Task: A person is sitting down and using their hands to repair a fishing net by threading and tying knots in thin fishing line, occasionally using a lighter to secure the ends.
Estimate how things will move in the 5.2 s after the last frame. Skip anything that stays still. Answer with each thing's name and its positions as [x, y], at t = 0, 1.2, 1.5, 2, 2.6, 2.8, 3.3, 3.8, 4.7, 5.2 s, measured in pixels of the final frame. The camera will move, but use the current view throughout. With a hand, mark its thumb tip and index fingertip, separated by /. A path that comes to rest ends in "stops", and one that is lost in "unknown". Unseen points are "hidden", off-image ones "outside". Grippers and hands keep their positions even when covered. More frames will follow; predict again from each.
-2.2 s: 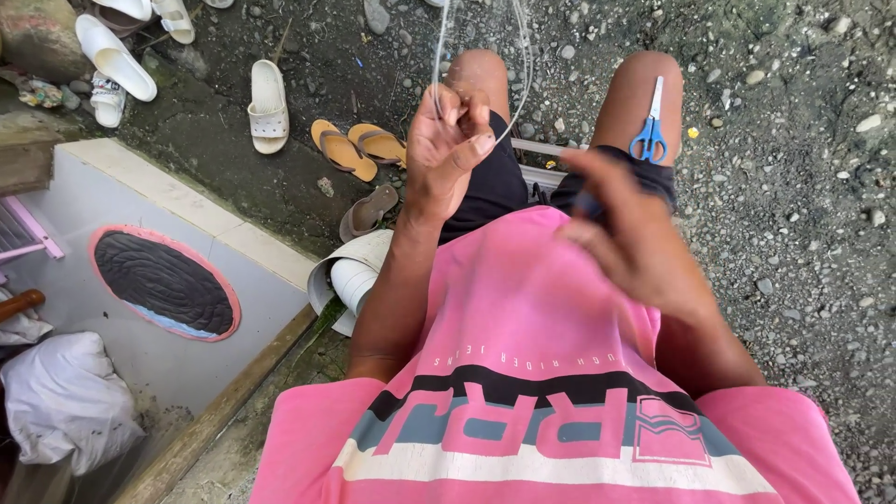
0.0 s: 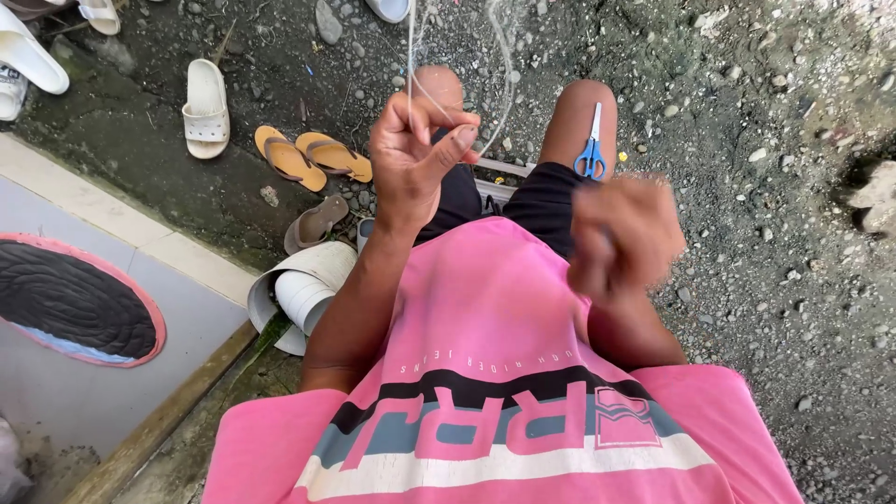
clear fishing net with white edge line: [459, 59] [451, 94] [450, 94] [514, 74] [492, 68] [490, 73] [478, 54] [489, 29] [494, 37] [460, 54]
blue netting needle: hidden [474, 283] [477, 284] [531, 267] [502, 286] [482, 294] [520, 322] [545, 105] [472, 331] [547, 264]
left hand: [468, 132]/[430, 140] [451, 155]/[416, 162] [449, 155]/[416, 162] [486, 119]/[499, 102] [466, 131]/[455, 121] [463, 143]/[449, 131] [465, 166]/[426, 131] [431, 75]/[432, 113] [447, 73]/[446, 112] [432, 91]/[412, 112]
right hand: [582, 220]/[587, 225] [480, 260]/[450, 248] [485, 258]/[452, 249] [534, 246]/[498, 238] [510, 261]/[477, 251] [485, 269]/[459, 263] [466, 321]/[443, 296] [522, 90]/[520, 83] [471, 313]/[468, 308] [439, 271]/[426, 263]

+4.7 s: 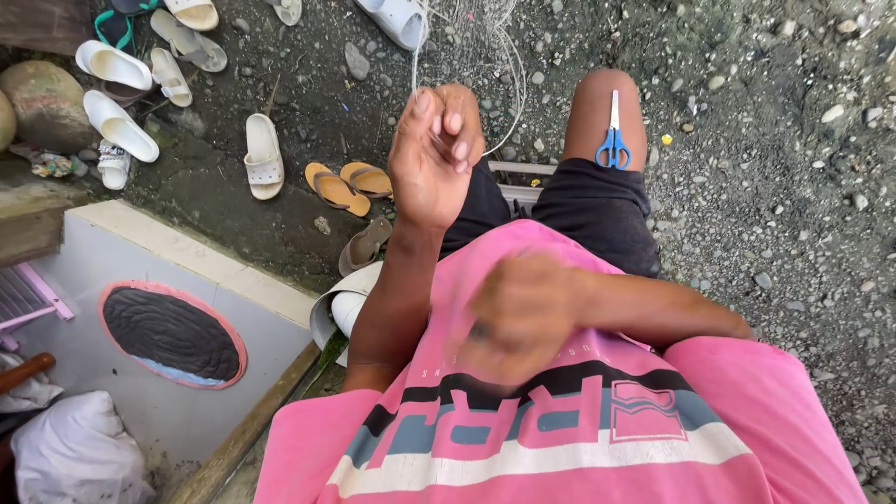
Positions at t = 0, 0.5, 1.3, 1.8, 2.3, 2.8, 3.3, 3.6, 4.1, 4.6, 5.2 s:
clear fishing net with white edge line: [469, 59] [449, 77] [430, 85] [435, 75] [453, 88] [465, 90] [451, 92] [440, 95] [443, 101] [447, 101] [421, 105]
blue netting needle: [480, 332] [549, 261] [656, 151] [485, 110] [515, 120] [524, 122] [492, 134] [482, 136] [480, 155] [477, 155] [480, 144]
left hand: [431, 98]/[437, 132] [429, 115]/[415, 136] [403, 124]/[411, 110] [412, 133]/[428, 121] [445, 142]/[441, 135] [474, 155]/[451, 146] [461, 157]/[437, 149] [453, 163]/[428, 154] [455, 178]/[431, 164] [456, 178]/[435, 161] [418, 149]/[394, 150]
right hand: [479, 314]/[475, 310] [463, 280]/[449, 274] [594, 141]/[601, 136] [439, 130]/[447, 133] [470, 136]/[479, 138] [493, 134]/[492, 126] [482, 121]/[481, 111] [475, 127]/[480, 119] [475, 152]/[478, 142] [469, 150]/[472, 148] [536, 298]/[539, 271]

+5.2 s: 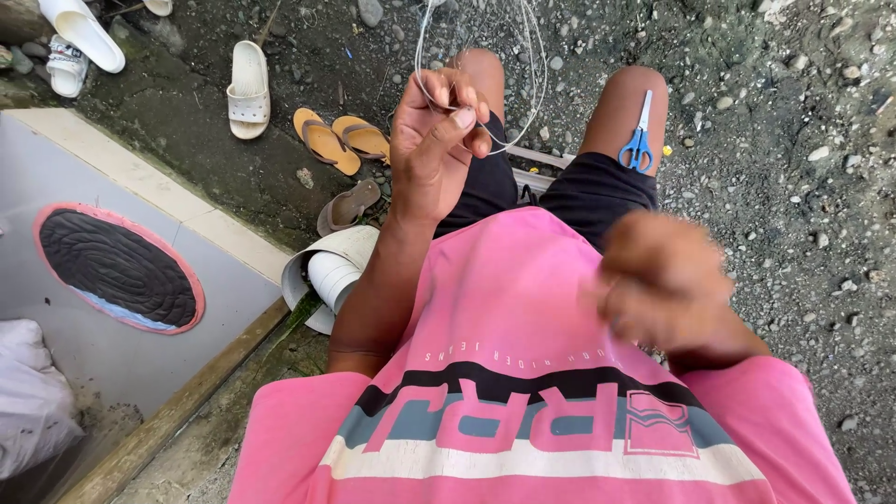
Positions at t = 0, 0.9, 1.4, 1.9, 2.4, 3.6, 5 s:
clear fishing net with white edge line: [483, 63] [500, 29] [505, 27] [508, 43] [523, 57] [544, 28] [536, 47]
blue netting needle: [543, 120] [554, 103] [524, 111] [496, 189] [639, 80] [722, 109] [606, 95]
left hand: [469, 113]/[441, 109] [493, 218]/[459, 136] [486, 227]/[465, 133] [497, 138]/[470, 127] [493, 137]/[485, 127] [520, 50]/[540, 44] [503, 105]/[513, 108]
right hand: [584, 296]/[589, 267] [532, 99]/[538, 94] [500, 115]/[511, 109] [505, 186]/[501, 170] [603, 131]/[617, 91] [683, 121]/[657, 121] [558, 62]/[567, 73]

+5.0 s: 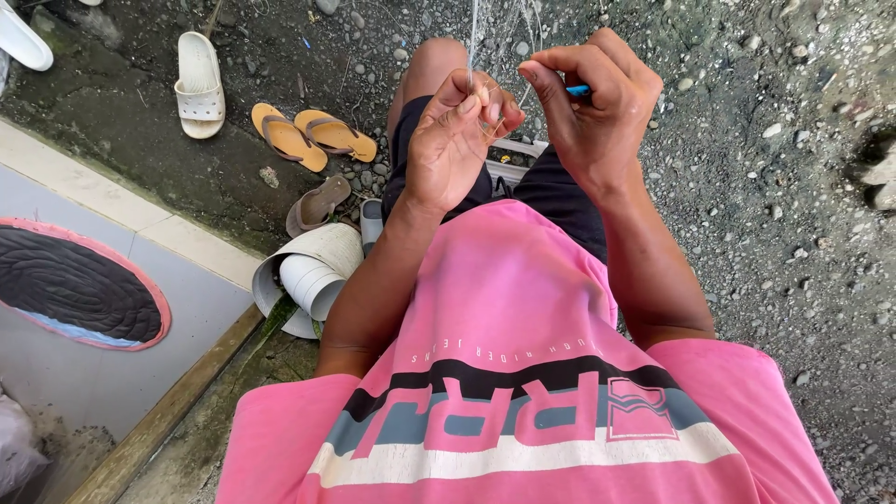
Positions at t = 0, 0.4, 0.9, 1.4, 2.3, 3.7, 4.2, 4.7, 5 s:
clear fishing net with white edge line: [504, 42] [492, 40] [475, 32] [469, 24] [410, 15] [386, 7] [400, 2] outside outside
blue netting needle: [577, 91] [658, 160] [532, 107] [465, 135] [692, 13] hidden [440, 53] [483, 70] [544, 134]
left hand: [473, 104]/[483, 106] [456, 119]/[460, 123] [448, 184]/[455, 141] [370, 120]/[440, 140] [400, 102]/[400, 109] [369, 63]/[411, 119] [363, 76]/[408, 142] [424, 100]/[456, 145] [419, 89]/[454, 131]
right hand: [527, 57]/[537, 68] [590, 155]/[582, 157] [538, 114]/[527, 119] [467, 150]/[471, 118] [623, 1]/[637, 5] [665, 75]/[648, 36] [450, 71]/[441, 51] [493, 93]/[480, 54] [701, 251]/[708, 229]

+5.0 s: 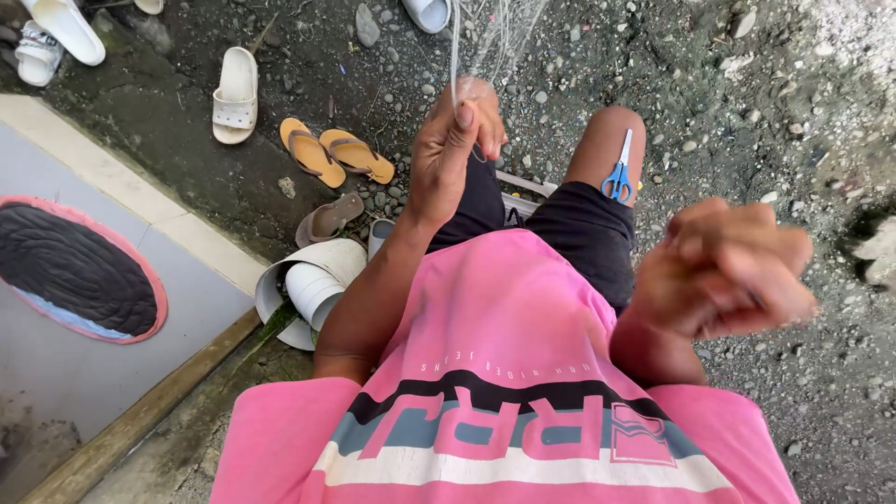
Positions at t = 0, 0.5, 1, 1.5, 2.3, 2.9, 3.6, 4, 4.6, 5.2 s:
clear fishing net with white edge line: [490, 39] [479, 49] [488, 54] [488, 50] [514, 44] [515, 43] [518, 62] [532, 66] [402, 49] [396, 51]
blue netting needle: [573, 160] [643, 249] [574, 153] [544, 232] [490, 377] [543, 124] [524, 154] [774, 280] [569, 250] [606, 170]
left hand: [467, 111]/[489, 152] [443, 120]/[459, 158] [488, 203]/[463, 162] [482, 195]/[465, 149] [478, 177]/[468, 151] [528, 225]/[485, 169] [479, 181]/[481, 176] [495, 118]/[487, 169] [384, 96]/[413, 148] [378, 113]/[409, 163]
right hand: [712, 268]/[718, 250] [617, 255]/[583, 237] [524, 160]/[518, 154] [549, 105]/[523, 69] [507, 362]/[468, 356] [559, 123]/[533, 119] [533, 153]/[539, 147] [723, 257]/[712, 253] [555, 236]/[536, 232] [586, 152]/[573, 150]

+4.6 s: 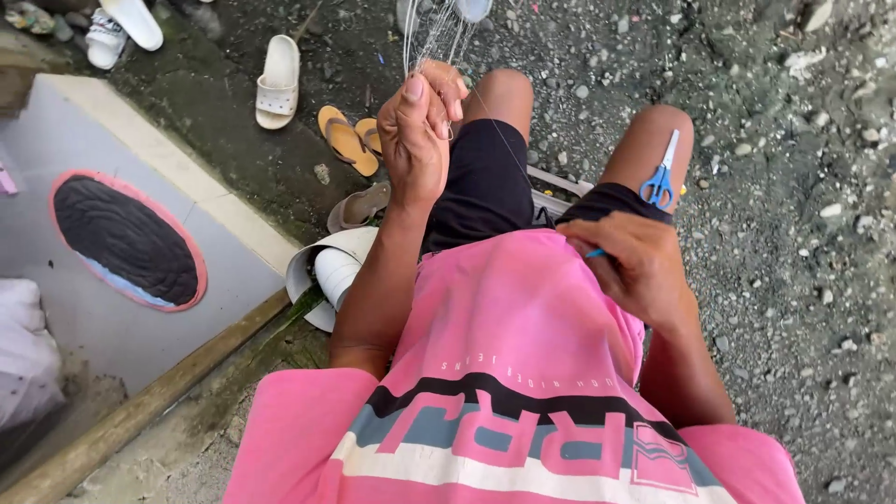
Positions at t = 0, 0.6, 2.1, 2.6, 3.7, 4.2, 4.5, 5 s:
clear fishing net with white edge line: [437, 35] [431, 37] [520, 43] [627, 10] outside [590, 4] [594, 4] [599, 17]
blue netting needle: [598, 253] [646, 172] [586, 274] [705, 257] [685, 263] [758, 249] [646, 318] [603, 127]
left hand: [416, 83]/[442, 138] [408, 100]/[437, 153] [504, 92]/[518, 98] [567, 60]/[568, 43] [599, 36]/[617, 22] [546, 83]/[527, 87] [598, 130]/[542, 101] [558, 96]/[524, 116]
right hand: [584, 238]/[564, 232] [626, 151]/[612, 148] [570, 263]/[556, 258] [669, 237]/[652, 236] [649, 248]/[629, 247] [712, 232]/[693, 230] [636, 314]/[599, 285] [605, 114]/[612, 111]

